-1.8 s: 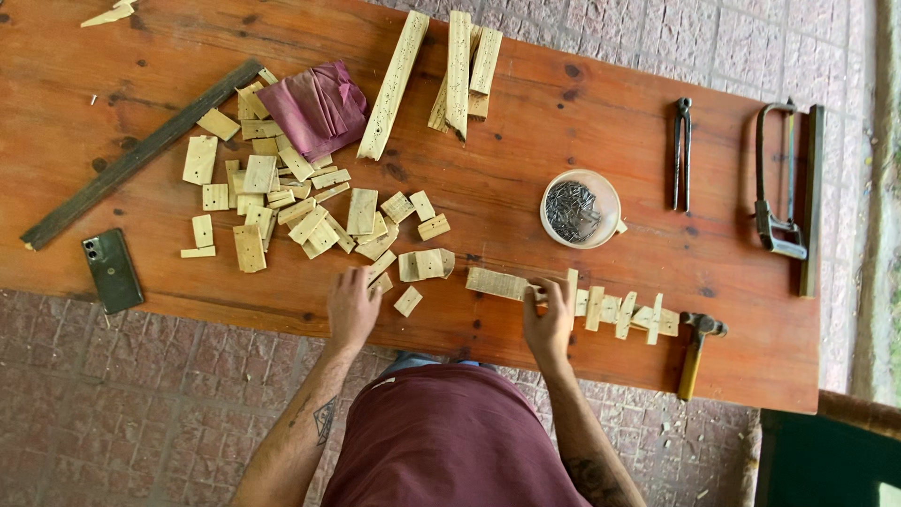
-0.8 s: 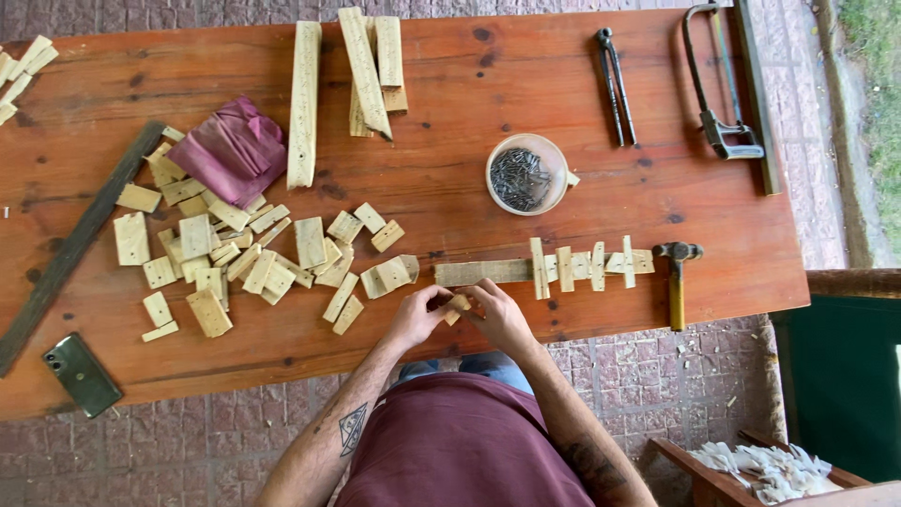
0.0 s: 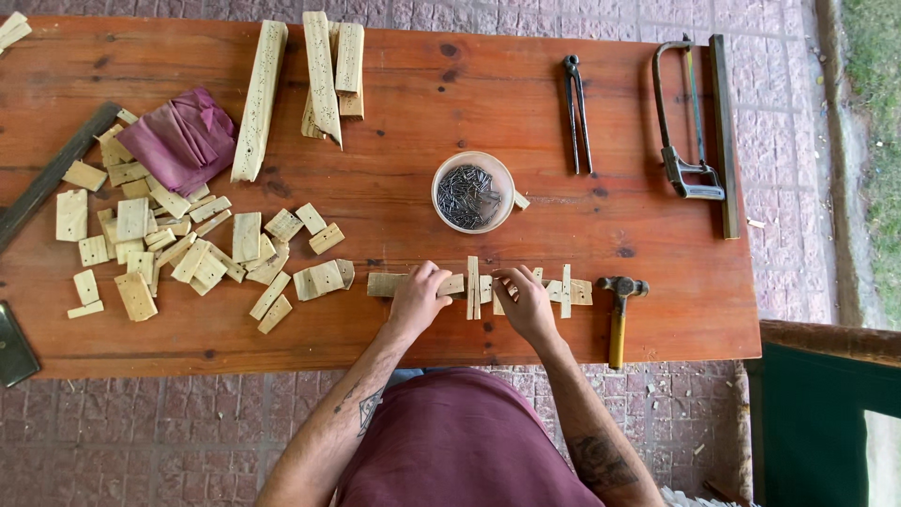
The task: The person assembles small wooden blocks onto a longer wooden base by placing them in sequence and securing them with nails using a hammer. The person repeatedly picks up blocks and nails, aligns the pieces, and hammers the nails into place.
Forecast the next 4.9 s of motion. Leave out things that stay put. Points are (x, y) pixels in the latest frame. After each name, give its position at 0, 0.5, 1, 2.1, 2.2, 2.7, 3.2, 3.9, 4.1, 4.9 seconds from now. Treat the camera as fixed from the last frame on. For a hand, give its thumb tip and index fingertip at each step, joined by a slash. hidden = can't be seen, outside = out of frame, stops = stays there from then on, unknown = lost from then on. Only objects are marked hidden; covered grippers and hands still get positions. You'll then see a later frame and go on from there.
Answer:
small metal nail: hidden hidden hidden hidden hidden hidden hidden (475, 183) (465, 193) (456, 262)
left hand: (448, 302)/(449, 277) (452, 300)/(457, 274) (391, 296)/(401, 290) (380, 299)/(389, 293) (379, 294)/(389, 291) (382, 296)/(391, 291) (382, 300)/(391, 295) (389, 303)/(399, 298) (394, 303)/(402, 299) (456, 263)/(450, 255)
right hand: (496, 281)/(493, 274) (496, 265)/(495, 259) (477, 199)/(478, 193) (460, 195)/(463, 190) (462, 193)/(463, 188) (462, 204)/(462, 197) (459, 195)/(457, 192) (471, 188)/(469, 180) (466, 199)/(465, 191) (454, 271)/(456, 261)

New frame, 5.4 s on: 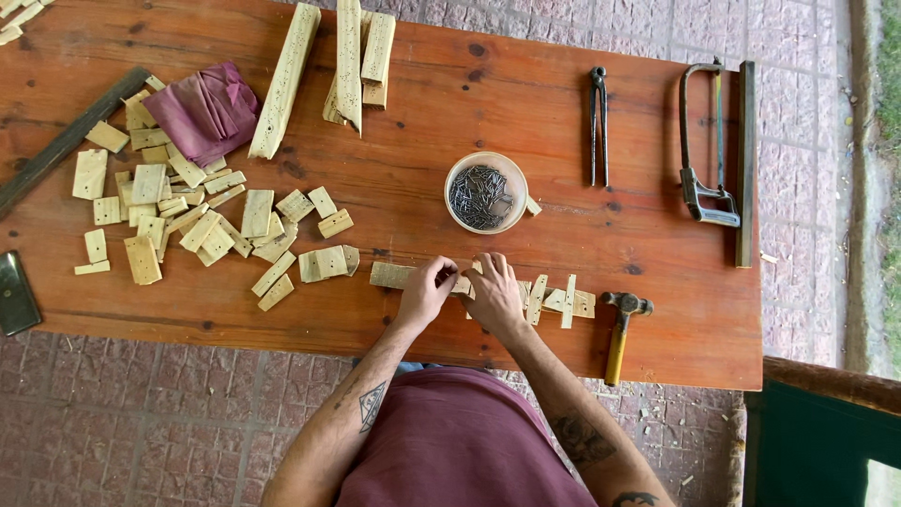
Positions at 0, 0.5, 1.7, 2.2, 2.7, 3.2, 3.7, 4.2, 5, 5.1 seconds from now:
hammer with yellow handle: (621, 331) (621, 331) (621, 331) (643, 313) (485, 292) (485, 292) (478, 294) (479, 305) (490, 295) (484, 307)
left hand: (458, 276)/(457, 269) (455, 286)/(454, 281) (457, 286)/(458, 283) (460, 286)/(460, 283) (457, 284)/(455, 280) (457, 284)/(456, 280) (457, 293)/(457, 273) stops
right hand: (462, 296)/(468, 279) (462, 298)/(466, 278) (626, 322)/(635, 321) (631, 321)/(637, 333) (481, 314)/(489, 315) (482, 310)/(492, 317) (483, 315)/(490, 319) (486, 330)/(490, 328) (483, 312)/(485, 309) (484, 329)/(490, 329)

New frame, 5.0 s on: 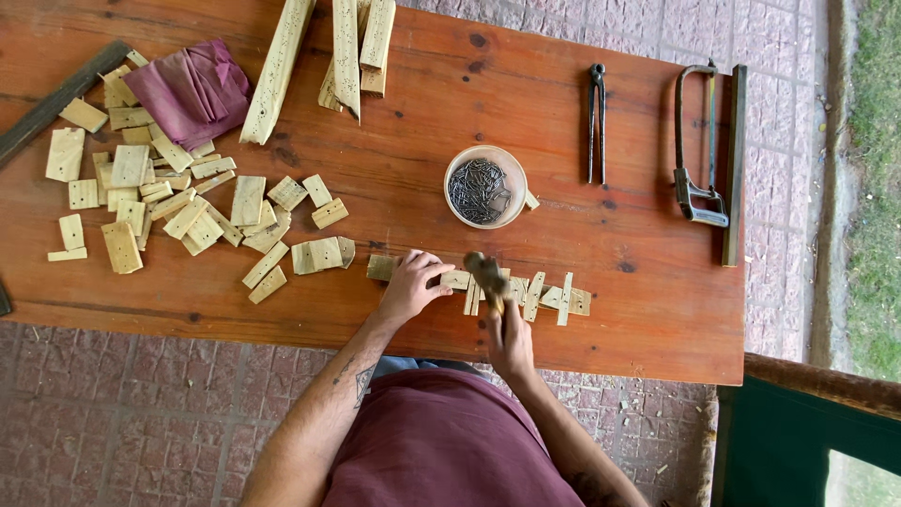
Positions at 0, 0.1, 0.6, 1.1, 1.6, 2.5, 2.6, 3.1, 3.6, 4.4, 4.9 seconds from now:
hammer with yellow handle: (494, 293) (487, 304) (546, 279) (640, 328) (631, 326) stops
narrow wooden block: (265, 265) (265, 265) (265, 265) (265, 265) (265, 265) (275, 263) (271, 263) (323, 257) (426, 274) stops
left hand: (452, 292)/(452, 269) (452, 292)/(451, 269) (461, 289)/(453, 269) (392, 255)/(393, 255) (279, 285)/(287, 283) (272, 277)/(261, 262) (271, 276)/(263, 267) (317, 263)/(317, 247) (422, 282)/(425, 260) (419, 267)/(416, 257) (404, 264)/(401, 265)
right hand: (482, 308)/(483, 306) (482, 325)/(487, 325) (543, 301)/(548, 302) (631, 334)/(639, 346) (620, 334)/(636, 339) (463, 273)/(461, 265) (415, 275)/(410, 270) (368, 302)/(367, 299) (402, 318)/(402, 311) (455, 299)/(451, 294) (486, 194)/(491, 191)

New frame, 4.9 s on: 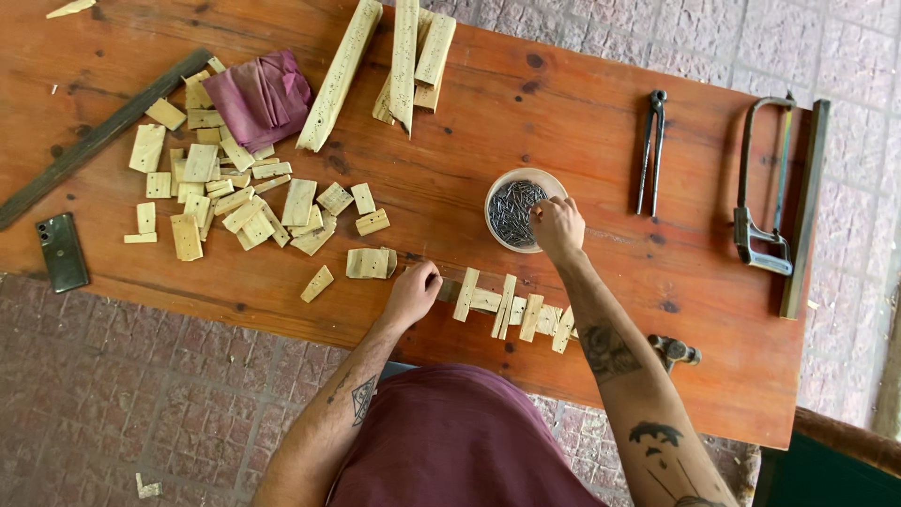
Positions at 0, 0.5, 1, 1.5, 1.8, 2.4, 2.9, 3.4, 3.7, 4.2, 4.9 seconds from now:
hammer with yellow handle: (673, 353) (673, 353) (673, 353) (673, 353) (673, 353) (673, 353) (673, 353) (675, 369) (644, 344) (487, 318) (488, 320)
small metal nail: hidden hidden (522, 228) (469, 284) (467, 286) (468, 289) (469, 291) (471, 294) (471, 294) hidden hidden
left hand: (441, 280)/(438, 280) (441, 283)/(439, 283) (442, 284)/(440, 283) (463, 304)/(468, 278) (464, 308)/(469, 280) (467, 301)/(469, 289) (470, 295)/(470, 291) (465, 306)/(471, 273) (469, 314)/(474, 271) (469, 318)/(473, 274) (467, 319)/(470, 277)
right hand: (530, 217)/(536, 213) (520, 220)/(525, 215) (520, 220)/(522, 211) (474, 291)/(470, 282) (474, 295)/(468, 289) (470, 296)/(473, 292) (664, 330)/(676, 323) (662, 385)/(677, 389) (634, 355)/(635, 371) (486, 331)/(494, 337) (487, 334)/(491, 349)

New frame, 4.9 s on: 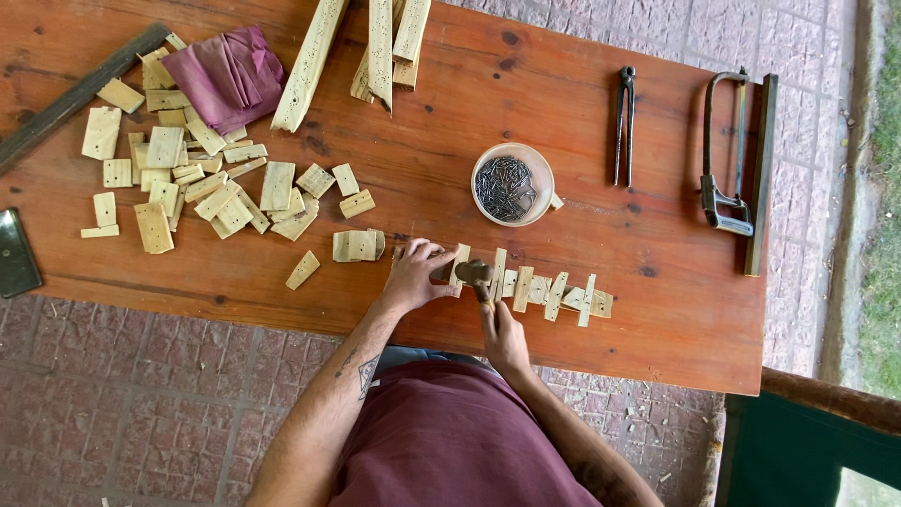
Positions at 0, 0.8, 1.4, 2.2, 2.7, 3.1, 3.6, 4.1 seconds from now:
hammer with yellow handle: (481, 293) (493, 294) (639, 290) (650, 337) (647, 335) (625, 339) stops
short wooden block: (104, 210) (104, 210) (104, 210) (104, 210) (104, 210) (104, 210) (104, 210) (122, 204)
left hand: (459, 295)/(459, 254) (462, 294)/(460, 252) (443, 270)/(442, 256) (290, 279)/(293, 273) (274, 267)/(268, 270) (211, 254)/(212, 251) (114, 208)/(119, 215) (135, 203)/(103, 193)
right hand: (481, 308)/(485, 322) (487, 308)/(485, 319) (622, 304)/(620, 311) (638, 346)/(646, 350) (640, 336)/(646, 331) (497, 258)/(497, 251) (375, 285)/(373, 279) (371, 291)/(372, 284)

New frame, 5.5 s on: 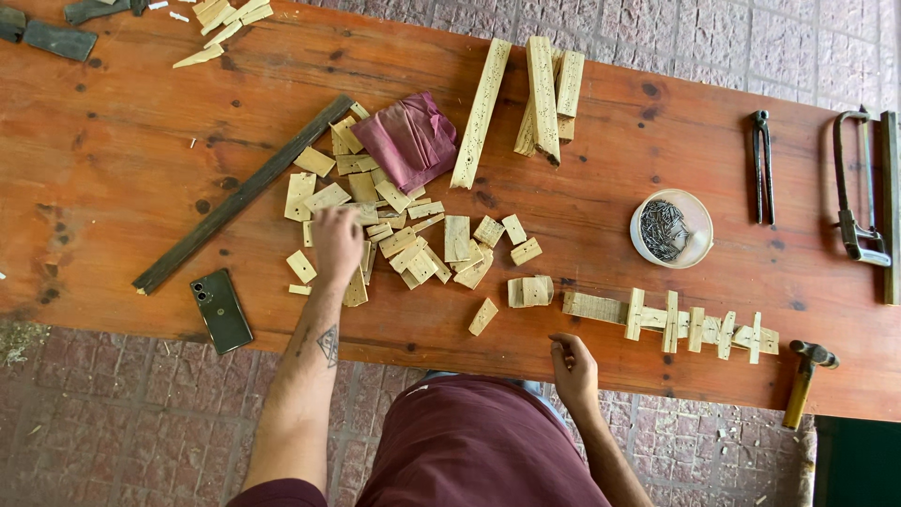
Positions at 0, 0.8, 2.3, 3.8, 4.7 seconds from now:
long flat wooden block: (456, 238) (456, 238) (435, 227) (440, 232) (440, 232)
left hand: (359, 223)/(360, 215) (431, 277)/(409, 236) (445, 280)/(438, 244) (595, 309)/(590, 293) (608, 318)/(606, 286)
right hand: (555, 342)/(552, 334) (553, 338)/(548, 331) (560, 342)/(555, 334) (621, 341)/(615, 334) (661, 343)/(656, 336)

